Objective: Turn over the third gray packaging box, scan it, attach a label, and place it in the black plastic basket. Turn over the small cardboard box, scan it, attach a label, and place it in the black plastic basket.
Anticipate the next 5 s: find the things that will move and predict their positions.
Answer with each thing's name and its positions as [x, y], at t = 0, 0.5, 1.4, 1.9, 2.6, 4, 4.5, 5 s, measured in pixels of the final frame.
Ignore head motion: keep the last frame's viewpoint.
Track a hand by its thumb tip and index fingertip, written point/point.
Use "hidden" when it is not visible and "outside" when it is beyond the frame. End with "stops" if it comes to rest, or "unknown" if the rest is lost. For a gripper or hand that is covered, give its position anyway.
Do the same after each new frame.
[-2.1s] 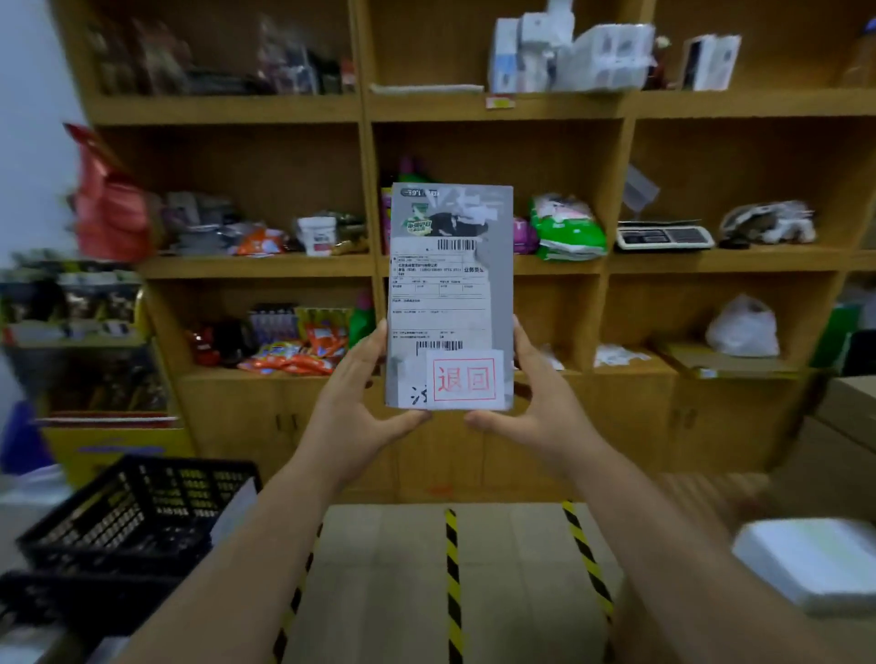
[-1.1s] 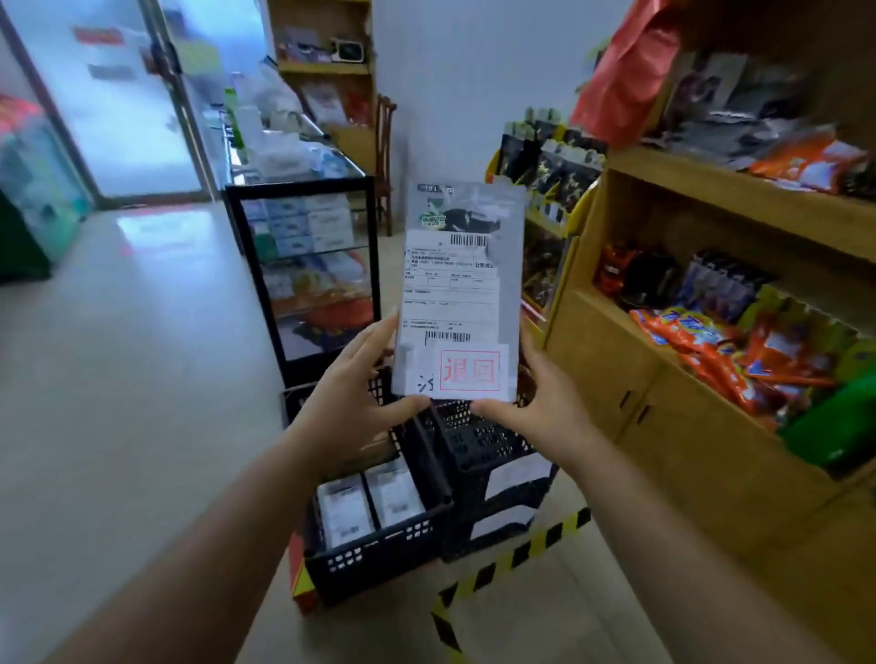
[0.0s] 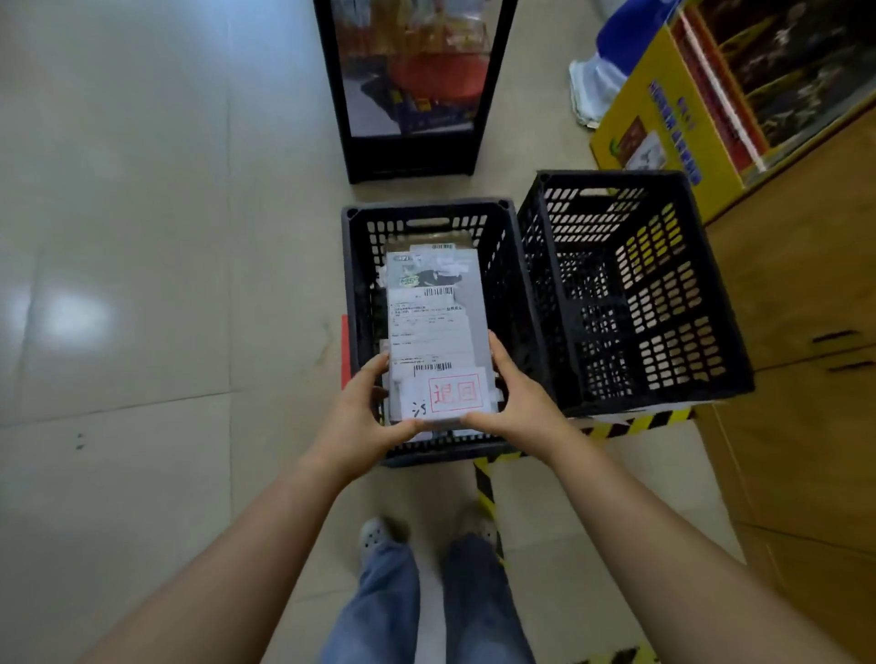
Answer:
gray packaging box: [438, 335] [428, 361] [410, 378] [411, 376] [458, 508] hidden hidden hidden
left hand: [421, 423]/[400, 350] [426, 426]/[399, 374] [411, 422]/[389, 384] [414, 408]/[391, 380] [814, 339]/[786, 233] unknown
right hand: [459, 413]/[489, 326] [445, 422]/[459, 352] [431, 429]/[435, 371] [434, 421]/[443, 371] outside unknown

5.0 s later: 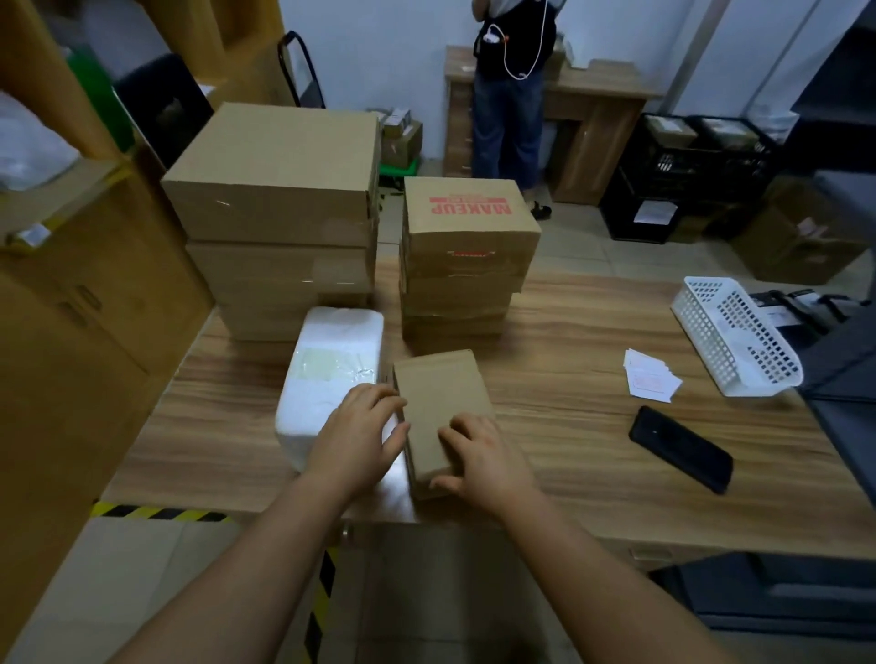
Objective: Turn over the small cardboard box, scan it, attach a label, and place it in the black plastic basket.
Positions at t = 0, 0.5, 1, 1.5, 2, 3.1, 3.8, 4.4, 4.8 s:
small cardboard box: [445, 415] [512, 409] [567, 401] [576, 387] [580, 385] [691, 384] stops
black handheld scanner phone: [680, 449] [680, 449] [680, 449] [680, 449] [680, 449] [716, 431] [698, 411] [660, 447] [665, 447]
white label with red stamp: hidden hidden hidden hidden hidden hidden hidden [667, 377] [650, 383]
left hand: [407, 418]/[405, 396] [474, 465]/[457, 421] [535, 448]/[527, 395] [563, 435]/[540, 386] [564, 428]/[542, 398] [565, 445]/[553, 410] [570, 446]/[557, 415] [604, 387]/[582, 358] [607, 359]/[587, 332]
right hand: [430, 476]/[442, 427] [518, 462]/[506, 421] [587, 428]/[587, 405] [604, 387]/[602, 373] [600, 416]/[599, 382] [733, 447]/[693, 401] [702, 432]/[682, 392] [656, 414]/[660, 391] [651, 390]/[662, 370]

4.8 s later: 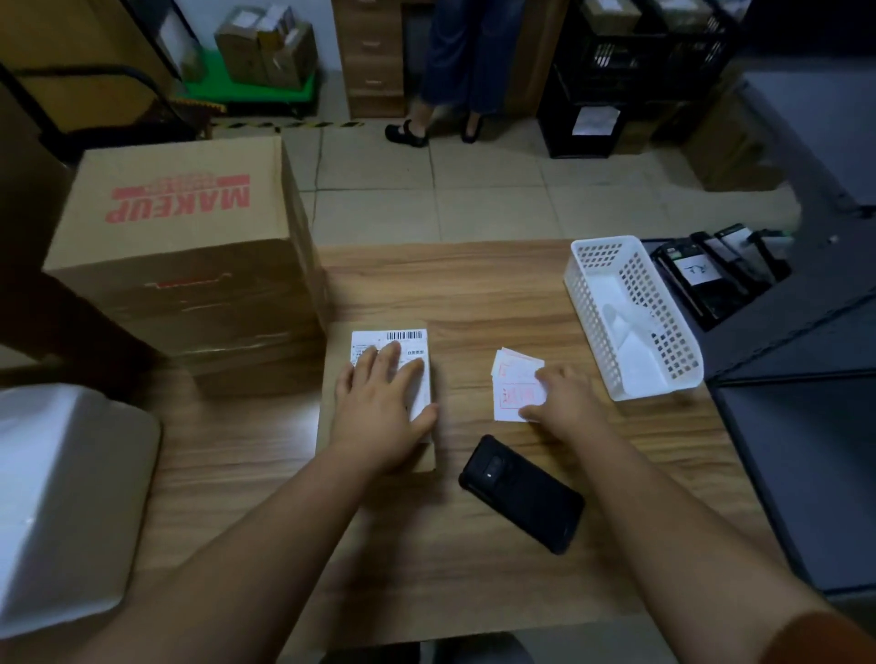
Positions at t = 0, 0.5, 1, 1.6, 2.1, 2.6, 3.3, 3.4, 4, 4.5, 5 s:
white label with red stamp: [519, 400] [530, 406] [541, 336] [693, 265] [761, 257] [756, 229] [790, 236] [791, 236] [817, 251] [802, 233] [727, 167]
left hand: [435, 400]/[418, 356] [433, 456]/[408, 407] [517, 326]/[468, 282] [670, 228]/[589, 169] [818, 312]/[769, 219] [699, 251]/[721, 194] [761, 249]/[778, 198] [777, 252]/[778, 210] [781, 280]/[790, 252] [762, 262]/[770, 246] [703, 197]/[718, 196]
right hand: [519, 409]/[539, 374] [550, 388]/[549, 390] [603, 313]/[582, 285] [771, 298]/[718, 282] [774, 254]/[778, 273] [783, 264]/[766, 260] [793, 253]/[776, 262] [754, 247]/[792, 265] [783, 283]/[785, 303] [764, 267]/[756, 286] [722, 207]/[710, 195]

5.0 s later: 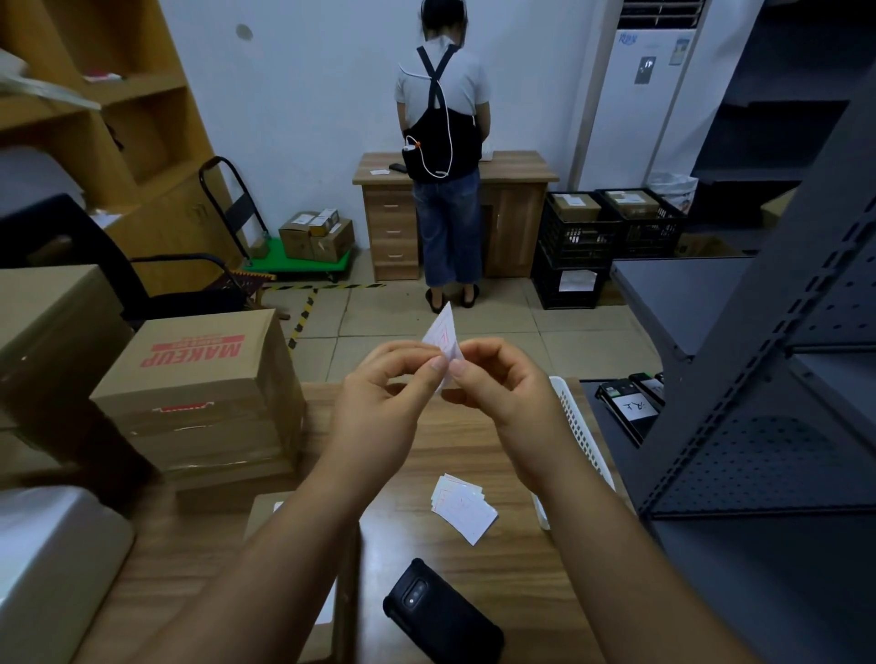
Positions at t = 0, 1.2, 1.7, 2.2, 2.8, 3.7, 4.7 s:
small cardboard box: [308, 582] [308, 582] [308, 582] [308, 566] [313, 565] [316, 558] [175, 530]
white label with red stamp: [442, 342] [317, 475] [258, 590] [302, 624] [284, 636] [290, 627] [171, 631]
left hand: [437, 358]/[449, 357] [304, 484]/[315, 485] [233, 587]/[234, 596] [215, 641]/[218, 593] [219, 649]/[229, 605] [220, 647]/[227, 604] outside/[38, 614]
right hand: [450, 363]/[452, 356] [344, 457]/[326, 476] [274, 577]/[268, 570] [317, 620]/[331, 603] [303, 612]/[344, 601] [319, 656]/[304, 611] [203, 651]/[208, 519]

